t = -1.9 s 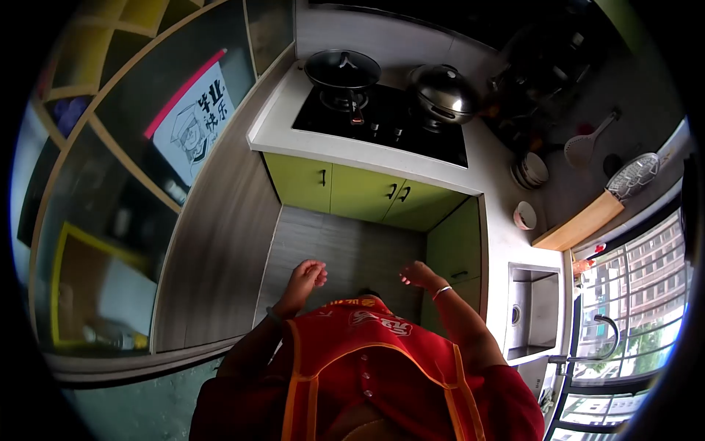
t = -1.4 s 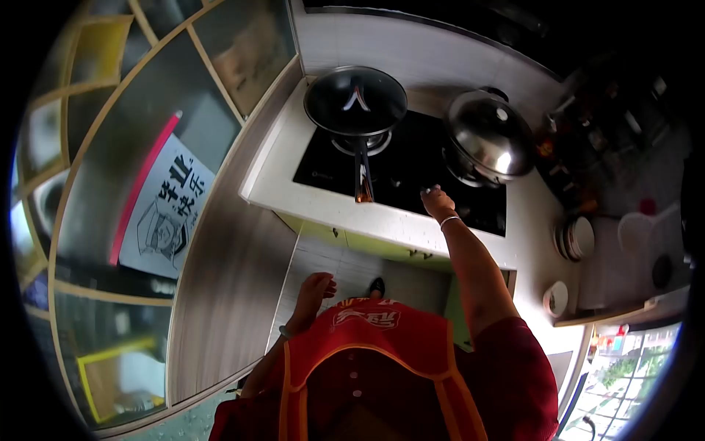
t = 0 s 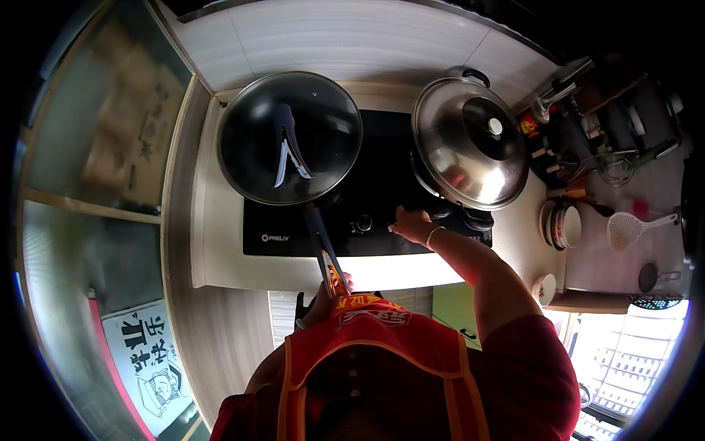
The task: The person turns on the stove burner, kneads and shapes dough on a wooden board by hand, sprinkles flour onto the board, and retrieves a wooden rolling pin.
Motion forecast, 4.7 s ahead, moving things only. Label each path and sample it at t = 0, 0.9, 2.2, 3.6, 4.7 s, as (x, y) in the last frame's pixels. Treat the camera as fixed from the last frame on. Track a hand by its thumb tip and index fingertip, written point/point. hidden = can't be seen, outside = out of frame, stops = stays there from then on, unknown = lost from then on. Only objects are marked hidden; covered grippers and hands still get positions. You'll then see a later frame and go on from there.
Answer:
left hand: (347, 281)/(348, 278) (361, 281)/(364, 280) (359, 293)/(364, 294) (284, 251)/(277, 249) (287, 250)/(278, 245)
right hand: (391, 229)/(403, 218) (392, 230)/(402, 217) (396, 232)/(400, 215) (388, 218)/(411, 230) (390, 222)/(407, 229)

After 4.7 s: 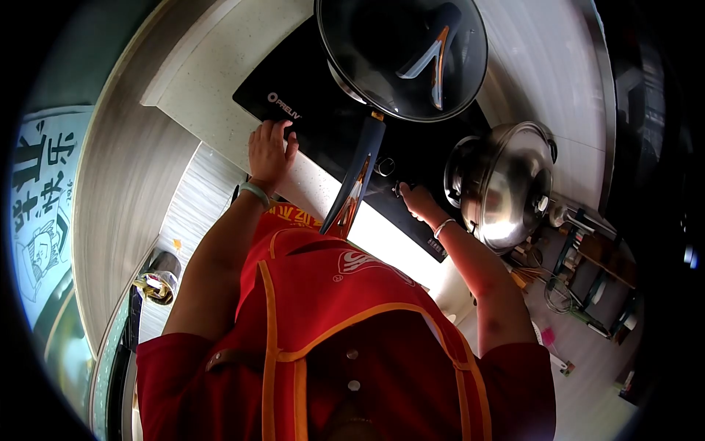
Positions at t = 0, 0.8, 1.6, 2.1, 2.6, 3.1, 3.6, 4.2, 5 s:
left hand: (292, 133)/(288, 121) (293, 133)/(288, 122) (292, 132)/(287, 122) (291, 131)/(287, 121) (290, 131)/(286, 124) (288, 131)/(284, 123) (290, 130)/(285, 124) (296, 138)/(295, 129) (322, 355)/(318, 352)
right hand: (401, 184)/(411, 203) (402, 185)/(411, 201) (400, 189)/(416, 193) (399, 190)/(418, 193) (399, 192)/(419, 192) (399, 195)/(418, 191) (401, 196)/(418, 189) (399, 227)/(424, 216) (263, 364)/(262, 359)

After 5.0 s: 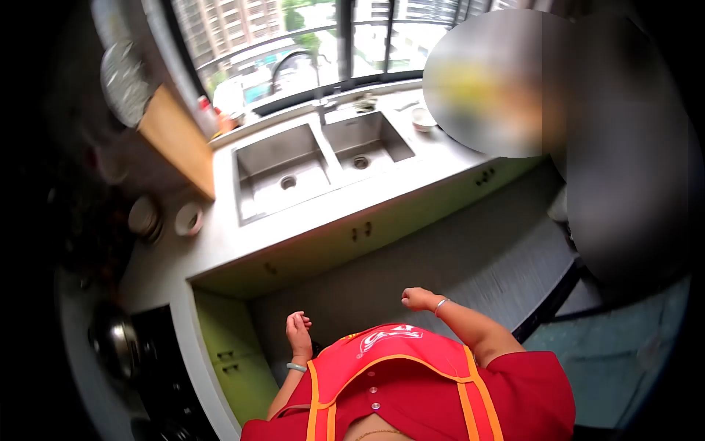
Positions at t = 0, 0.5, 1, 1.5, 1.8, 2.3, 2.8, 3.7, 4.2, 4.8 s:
left hand: (297, 314)/(303, 313) (406, 201)/(410, 208) (513, 151)/(512, 159) (536, 136)/(536, 141) (535, 128)/(535, 132) (538, 116)/(530, 113) (528, 115)/(526, 115) (535, 113)/(530, 107) (523, 101)/(520, 99) (528, 111)/(526, 112)
right hand: (404, 301)/(405, 299) (461, 243)/(459, 246) (519, 256)/(518, 260) (543, 170)/(541, 172) (544, 137)/(542, 139) (531, 107)/(532, 110) (523, 100)/(524, 104) (532, 103)/(531, 104) (521, 94)/(522, 97) (526, 105)/(526, 107)

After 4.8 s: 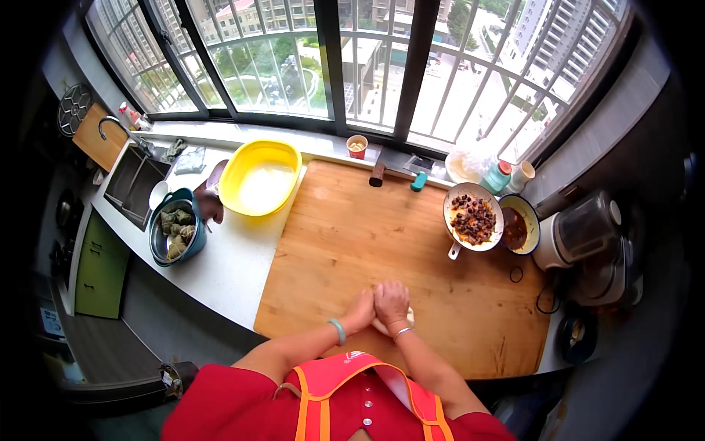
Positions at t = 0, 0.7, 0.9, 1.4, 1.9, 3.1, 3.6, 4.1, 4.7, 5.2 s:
lump of white dough: (392, 320) (399, 327) (379, 321) (395, 296) (400, 301) (394, 290) (386, 326) (387, 337) (394, 323) (388, 309)
left hand: (373, 301)/(374, 299) (402, 319)/(404, 302) (383, 334)/(380, 312) (385, 278)/(385, 275) (397, 290)/(407, 273) (388, 273)/(391, 269) (389, 304)/(391, 301) (385, 346)/(388, 326) (375, 310)/(382, 300) (392, 295)/(401, 286)
right hand: (379, 288)/(382, 290) (404, 278)/(399, 287) (383, 313)/(382, 312) (399, 262)/(397, 268) (419, 256)/(408, 263) (396, 248)/(395, 257) (397, 289)/(396, 296) (392, 320)/(388, 323) (386, 293)/(386, 297) (409, 273)/(406, 280)

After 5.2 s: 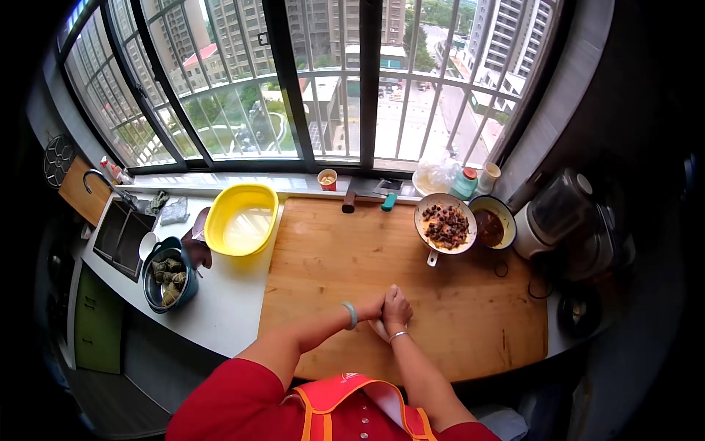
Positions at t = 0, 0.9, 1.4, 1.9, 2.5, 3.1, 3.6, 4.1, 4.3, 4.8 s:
lump of white dough: (381, 325) (401, 333) (399, 317) (399, 336) (418, 316) (427, 315) (421, 320) (428, 309) (445, 298) (458, 269)
left hand: (383, 312)/(390, 303) (383, 322)/(389, 311) (404, 297)/(402, 296) (395, 351)/(408, 322) (410, 303)/(415, 298) (427, 309)/(432, 293) (414, 325)/(420, 305) (430, 304)/(431, 292) (446, 302)/(442, 293) (462, 259)/(455, 265)
right hand: (393, 287)/(392, 294) (390, 307)/(391, 310) (418, 275)/(414, 282) (412, 328)/(409, 328) (426, 292)/(424, 295) (438, 284)/(433, 288) (425, 315)/(430, 310) (428, 287)/(428, 289) (448, 302)/(458, 288) (467, 255)/(469, 253)

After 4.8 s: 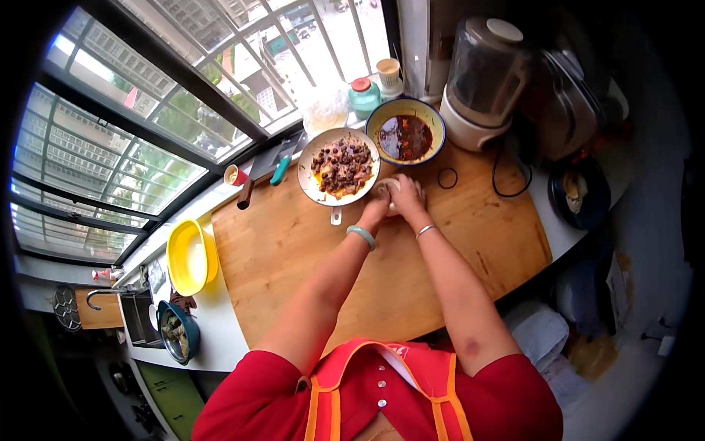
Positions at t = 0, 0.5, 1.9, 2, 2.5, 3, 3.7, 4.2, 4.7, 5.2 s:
lump of white dough: (390, 202) (344, 292) (344, 298) (347, 294) (363, 286) (361, 304) (391, 273) (381, 302) (397, 258) (413, 260)
left hand: (390, 189)/(390, 195) (347, 292)/(344, 286) (345, 297)/(346, 289) (347, 291)/(348, 285) (359, 275)/(357, 268) (361, 314)/(364, 293) (390, 265)/(392, 254) (378, 315)/(386, 288) (394, 265)/(399, 249) (414, 241)/(417, 233)
right hand: (389, 184)/(395, 179) (346, 288)/(354, 276) (341, 284)/(345, 288) (345, 275)/(349, 280) (366, 246)/(368, 251) (361, 301)/(363, 296) (411, 242)/(409, 246) (385, 296)/(389, 292) (403, 250)/(404, 251) (435, 223)/(428, 227)

